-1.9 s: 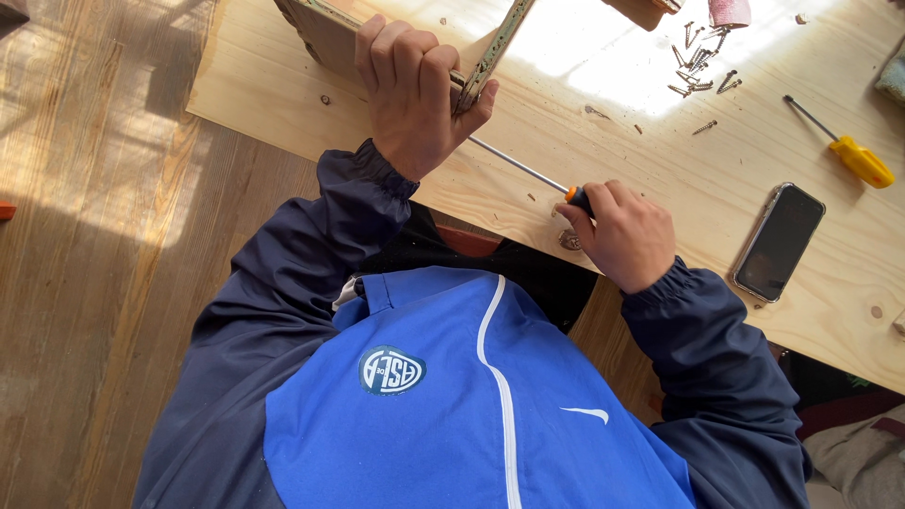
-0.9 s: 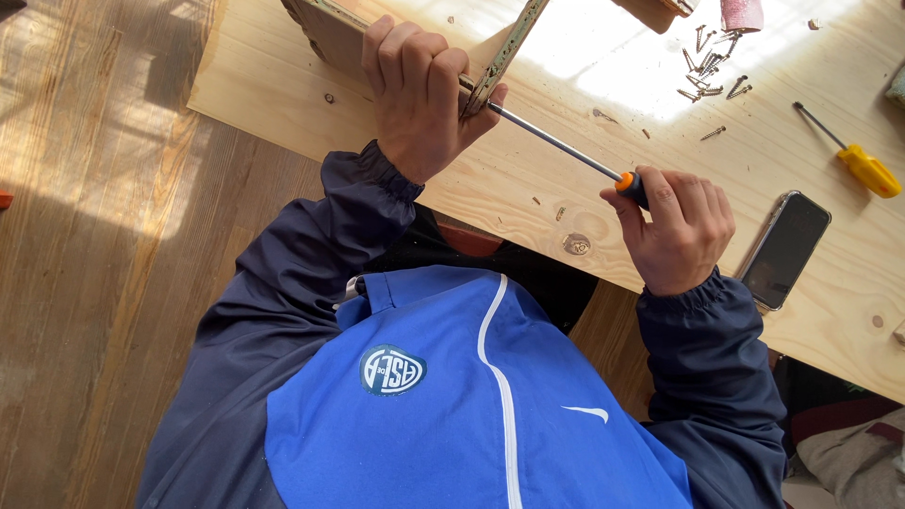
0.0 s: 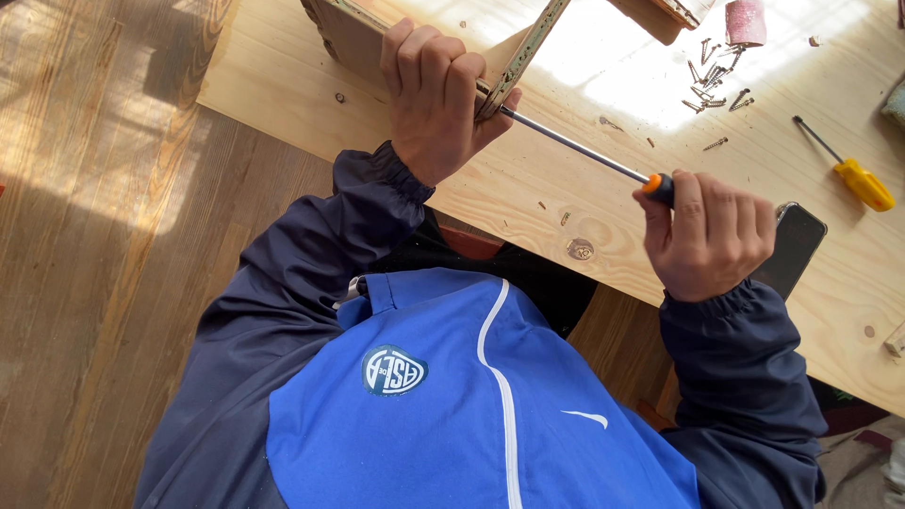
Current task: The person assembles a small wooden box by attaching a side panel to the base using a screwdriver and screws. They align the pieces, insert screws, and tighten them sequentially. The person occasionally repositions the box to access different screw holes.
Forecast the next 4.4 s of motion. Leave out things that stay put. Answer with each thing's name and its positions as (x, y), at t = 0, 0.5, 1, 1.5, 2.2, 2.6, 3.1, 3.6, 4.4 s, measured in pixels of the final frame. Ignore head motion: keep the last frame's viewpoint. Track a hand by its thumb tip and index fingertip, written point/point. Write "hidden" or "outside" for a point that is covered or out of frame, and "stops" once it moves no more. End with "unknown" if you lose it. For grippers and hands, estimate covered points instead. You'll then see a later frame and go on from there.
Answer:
black and orange screwdriver: (631, 173) (628, 176) (610, 195) (602, 201) (615, 181) (597, 205) (649, 194) (656, 178) (676, 142)
left hand: (517, 93)/(474, 74) (516, 89)/(474, 70) (517, 86)/(475, 69) (516, 88)/(473, 68) (515, 87)/(474, 69) (519, 87)/(477, 66) (516, 87)/(476, 72) (518, 100)/(473, 74) (492, 131)/(480, 65)
right hand: (638, 188)/(677, 177) (631, 201)/(667, 196) (615, 245)/(639, 223) (627, 222)/(614, 241) (612, 211)/(649, 202) (625, 226)/(613, 249) (652, 223)/(671, 214) (664, 194)/(681, 183) (697, 115)/(694, 119)

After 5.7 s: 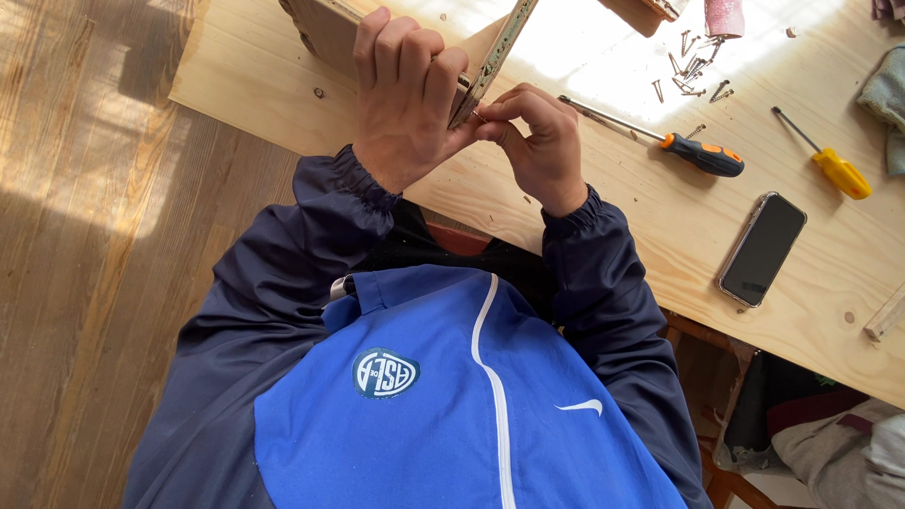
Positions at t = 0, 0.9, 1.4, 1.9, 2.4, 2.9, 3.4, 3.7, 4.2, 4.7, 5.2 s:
black and orange screwdriver: (656, 136) (656, 136) (657, 149) (595, 169) (593, 175) (601, 176) (592, 190) (595, 196) (586, 207) stops
left hand: (507, 97)/(454, 60) (483, 95)/(460, 60) (495, 84)/(459, 61) (483, 85)/(457, 61) stops
right hand: (474, 124)/(484, 118) (501, 139)/(517, 109) (659, 169)/(696, 143) (615, 182)/(622, 165) (615, 188)/(619, 172) (621, 189)/(628, 171) (610, 203)/(627, 190) (609, 213)/(633, 187) (640, 261)/(646, 235) (683, 255)/(643, 234) (648, 260)/(674, 235)

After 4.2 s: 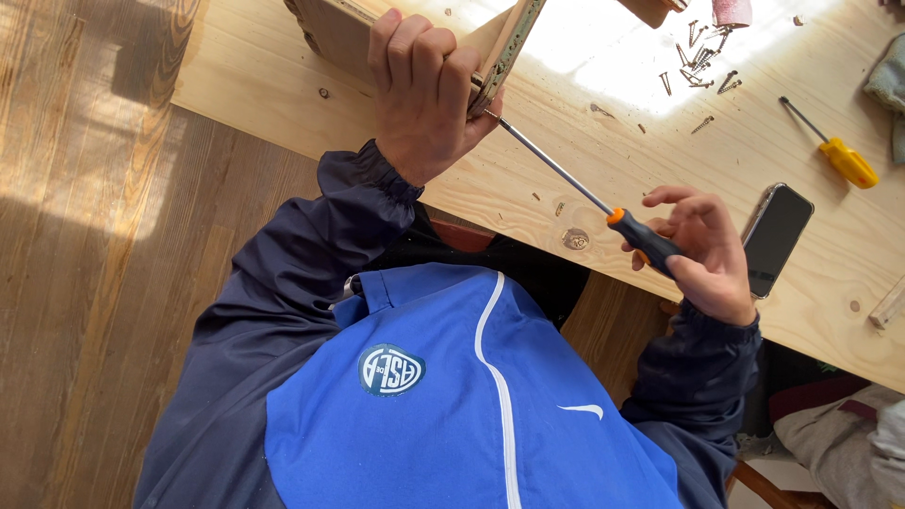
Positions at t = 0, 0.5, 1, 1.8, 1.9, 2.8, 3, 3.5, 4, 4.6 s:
black and orange screwdriver: (598, 202) (594, 191) (600, 195) (607, 195) (610, 190) (609, 183) (612, 177) (611, 182) stops
right hand: (654, 256)/(660, 229) (697, 248)/(654, 227) (660, 253)/(687, 228) (703, 259)/(690, 232) (712, 259)/(689, 230) (698, 237)/(685, 215) (690, 231)/(712, 209) (690, 231)/(702, 219) (701, 234)/(676, 218) (671, 228)/(691, 208)

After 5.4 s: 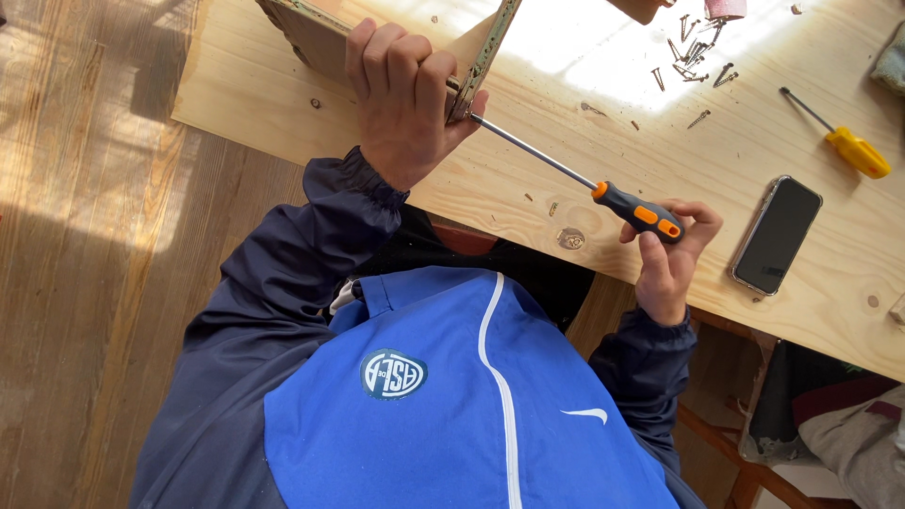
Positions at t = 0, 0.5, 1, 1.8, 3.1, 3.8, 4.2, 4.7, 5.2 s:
black and orange screwdriver: (583, 180) (591, 175) (587, 174) (590, 170) (580, 190) (575, 189) (577, 191) (581, 184) (568, 195)
right hand: (655, 228)/(669, 211) (658, 224)/(685, 207) (654, 215)/(680, 202) (681, 221)/(677, 200) (627, 231)/(661, 215) (616, 223)/(640, 208) (598, 222)/(656, 191) (606, 215)/(625, 192) (608, 218)/(587, 224)

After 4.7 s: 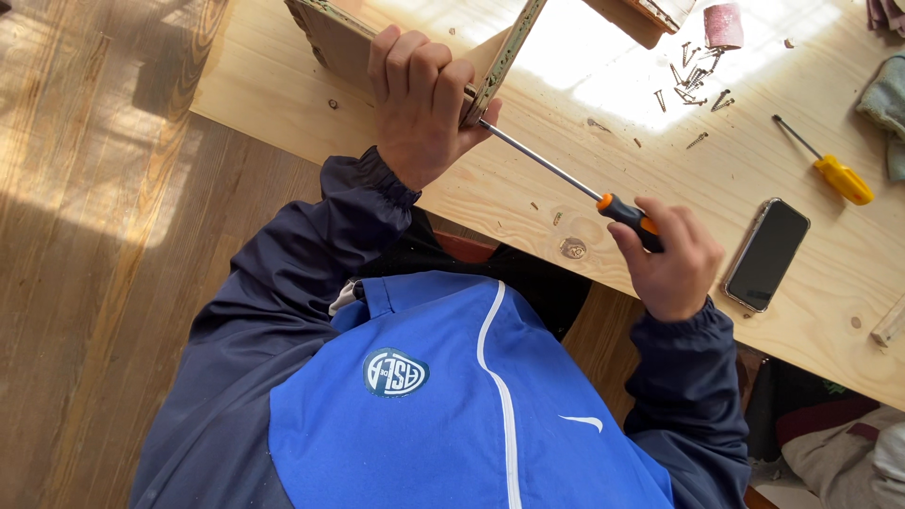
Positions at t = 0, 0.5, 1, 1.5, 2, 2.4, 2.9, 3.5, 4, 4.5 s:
black and orange screwdriver: (588, 192) (574, 202) (582, 192) (618, 175) (629, 165) stops
small metal screw: (697, 140) (697, 140) (697, 140) (697, 140) (699, 140) (623, 138) (490, 134) (475, 127) stops
left hand: (498, 96)/(461, 71) (497, 92)/(461, 71) (495, 92)/(456, 74) (495, 91)/(457, 68) (450, 106)/(455, 34) (459, 96)/(456, 47) (467, 102)/(446, 54) (465, 105)/(444, 53) (465, 105)/(444, 54) (468, 101)/(441, 61)
right hand: (609, 224)/(628, 203) (611, 227)/(590, 233) (603, 214)/(619, 200) (628, 212)/(650, 196) (698, 146)/(704, 128) (714, 140)/(710, 141) (500, 139)/(498, 140) (481, 132)/(481, 132) (470, 133)/(473, 130) (468, 131)/(478, 130)

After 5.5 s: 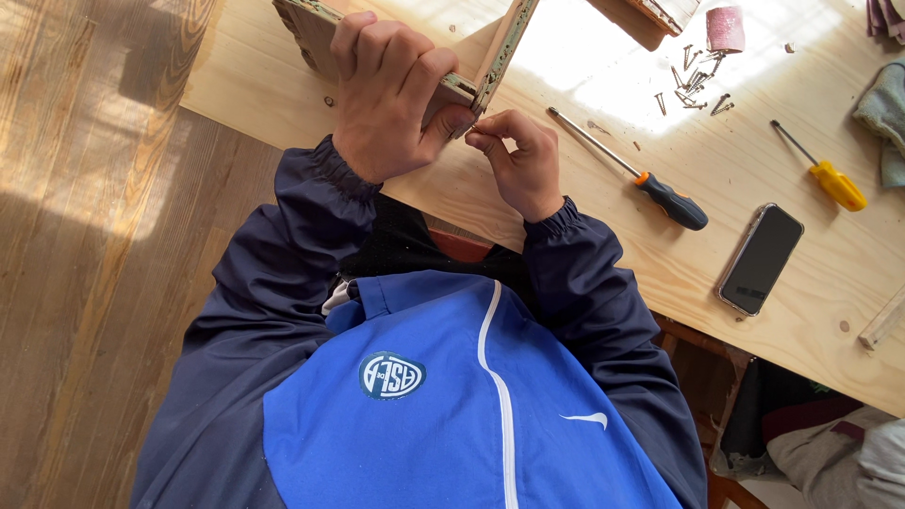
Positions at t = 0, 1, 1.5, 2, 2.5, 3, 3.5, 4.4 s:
black and orange screwdriver: (631, 170) (631, 170) (600, 182) (578, 181) (576, 179) (580, 184) (583, 179) (578, 185)
right hand: (472, 131)/(481, 132) (509, 160)/(525, 138) (626, 206)/(638, 191) (604, 202)/(613, 188) (606, 206)/(616, 188) (681, 213)/(651, 209) (658, 215)/(657, 195) (674, 207)/(640, 214)

